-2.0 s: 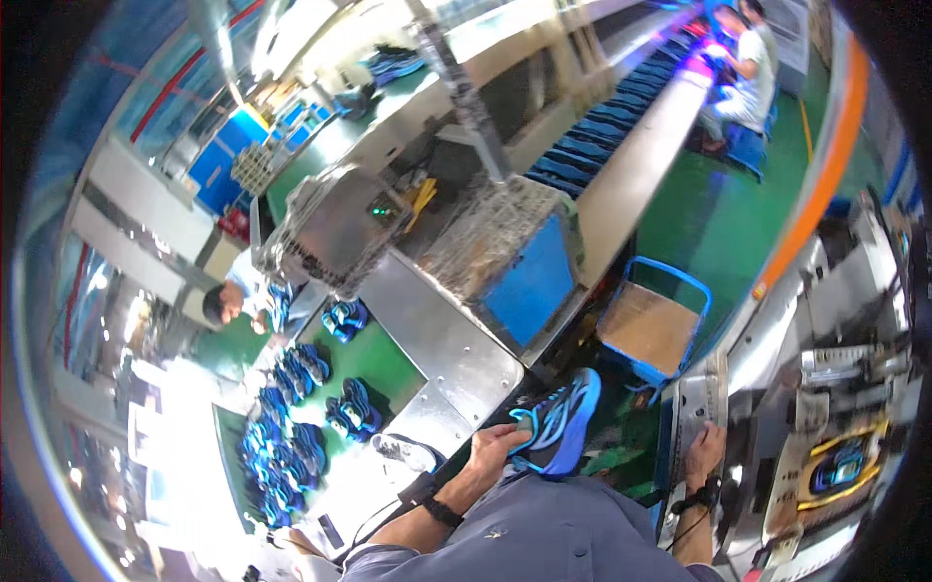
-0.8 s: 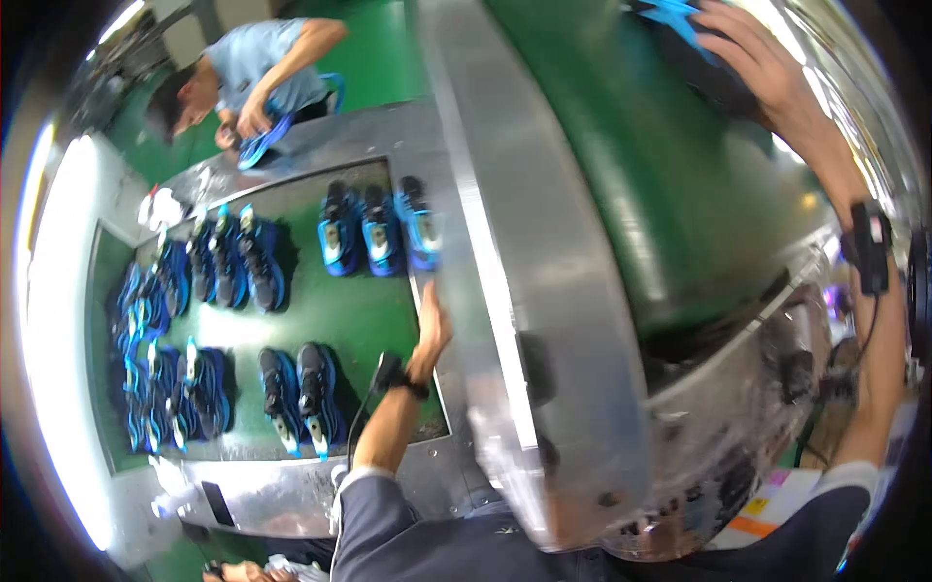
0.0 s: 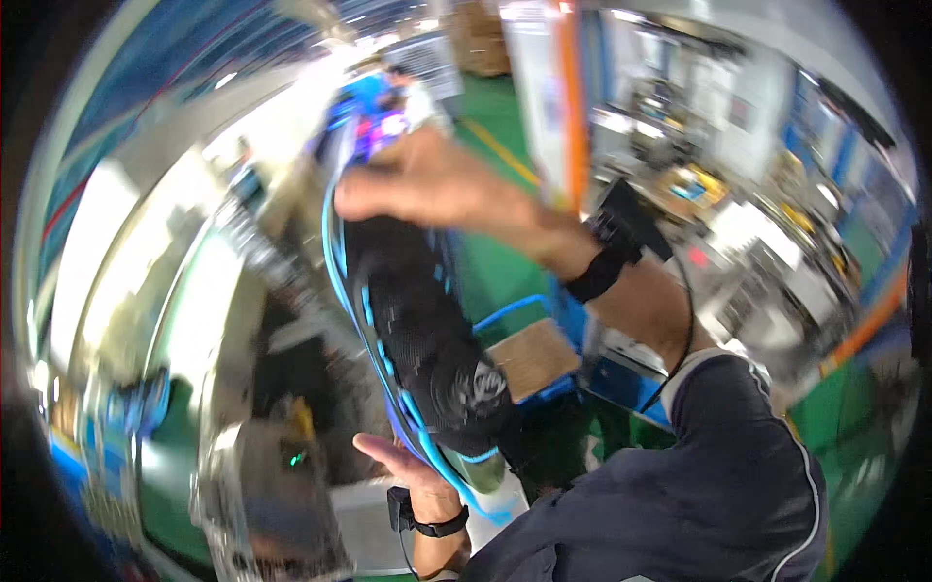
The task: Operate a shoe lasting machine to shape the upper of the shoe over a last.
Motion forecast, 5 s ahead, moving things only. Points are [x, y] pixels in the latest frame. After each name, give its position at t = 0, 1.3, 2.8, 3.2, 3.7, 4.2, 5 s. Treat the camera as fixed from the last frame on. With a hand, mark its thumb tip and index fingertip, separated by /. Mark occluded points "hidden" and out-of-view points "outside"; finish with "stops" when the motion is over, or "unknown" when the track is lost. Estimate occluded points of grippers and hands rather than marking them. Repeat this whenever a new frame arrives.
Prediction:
black and blue sneaker: [415, 335] [845, 330] [743, 263] stops
black and blue sneaker: hidden [755, 260] [549, 514] outside outside stops
black and blue sneaker: hidden hidden [167, 487] [167, 487] [167, 495] [159, 511] [702, 305]
left hand: [370, 439]/[424, 368] [751, 266]/[744, 263] [558, 534]/[553, 535] outside outside outside [667, 332]/[664, 314]
right hand: [345, 205]/[356, 193] [850, 343]/[860, 344] [657, 344]/[654, 337] [420, 280]/[408, 274] [150, 442]/[134, 422] [142, 447]/[122, 408] [738, 303]/[713, 278]

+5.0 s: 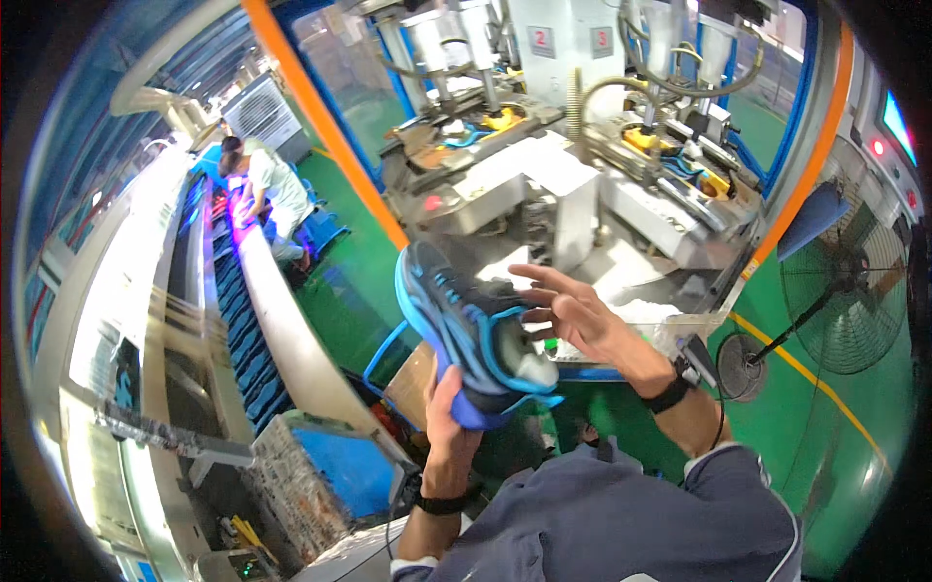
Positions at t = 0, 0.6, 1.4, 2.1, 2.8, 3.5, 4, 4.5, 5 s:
black and blue sneaker: [469, 335] [728, 242] [615, 173] [582, 188] [582, 188] [582, 188] [582, 188] [582, 188] hidden
black and blue sneaker: [654, 143] [654, 143] [576, 176] [468, 419] outside outside outside stops
black and blue sneaker: hidden hidden hidden [140, 515] [140, 515] [159, 545] [154, 546] [318, 410] [662, 225]
left hand: [453, 371]/[462, 336] [631, 205]/[617, 209] [537, 261]/[537, 259] [479, 477]/[480, 474] outside outside outside [360, 469]/[329, 432] [643, 242]/[630, 231]
right hand: [532, 304]/[506, 268] [742, 270]/[751, 256] [620, 166]/[634, 162] [543, 331]/[535, 323] [240, 390]/[228, 383] outside/[153, 581] unknown

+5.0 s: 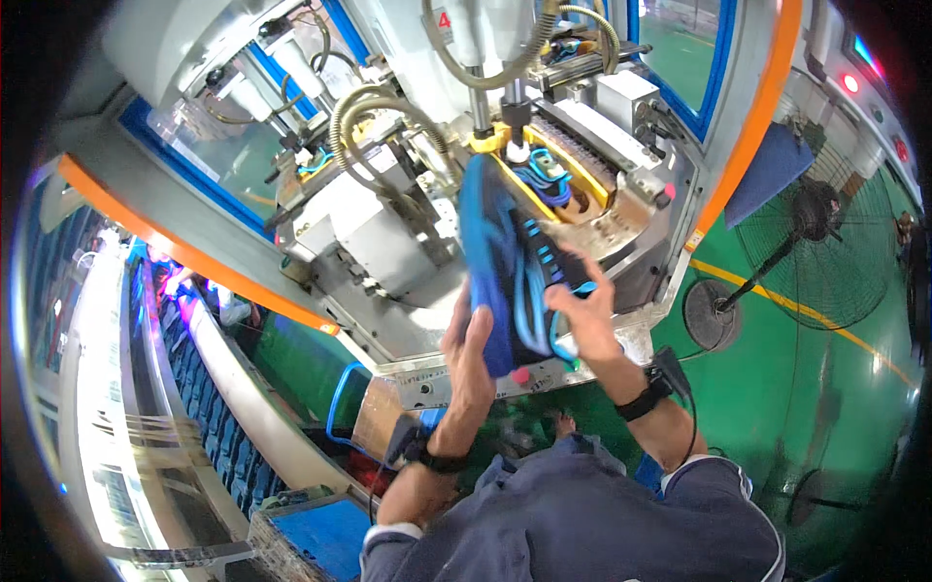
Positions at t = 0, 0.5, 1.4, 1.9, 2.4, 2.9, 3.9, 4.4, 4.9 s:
black and blue sneaker: [513, 269] [655, 188] [468, 192] [438, 209] [438, 209] [438, 209] [438, 209] [438, 209] hidden
black and blue sneaker: [543, 176] [493, 168] [329, 389] [405, 520] outside outside hidden hidden hidden
black and blue sneaker: hidden hidden hidden hidden hidden hidden [213, 564] [360, 392] [639, 213]
left hand: [482, 309]/[478, 280] [510, 184]/[491, 188] [341, 468]/[337, 467] [441, 538]/[444, 534] outside outside outside [393, 435]/[360, 392] [521, 202]/[499, 205]
right hand: [545, 295]/[557, 250] [682, 219]/[700, 192] [465, 181]/[476, 157] [465, 354]/[454, 353] [281, 444]/[270, 441] unknown

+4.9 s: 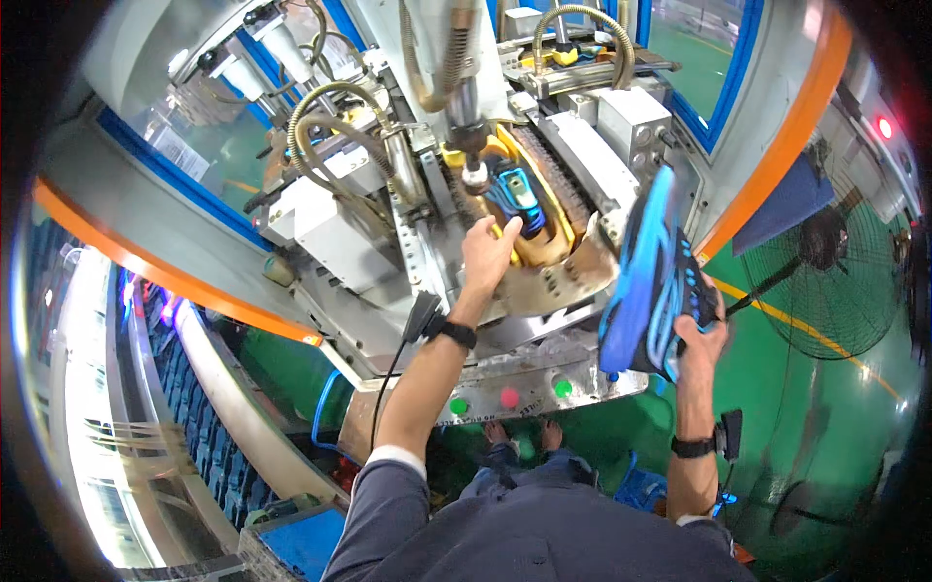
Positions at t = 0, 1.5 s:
black and blue sneaker: [658, 276] [472, 195]
black and blue sneaker: [514, 196] [384, 491]
left hand: [517, 225]/[493, 223] [415, 543]/[413, 538]
right hand: [676, 317]/[699, 276] [459, 360]/[446, 346]

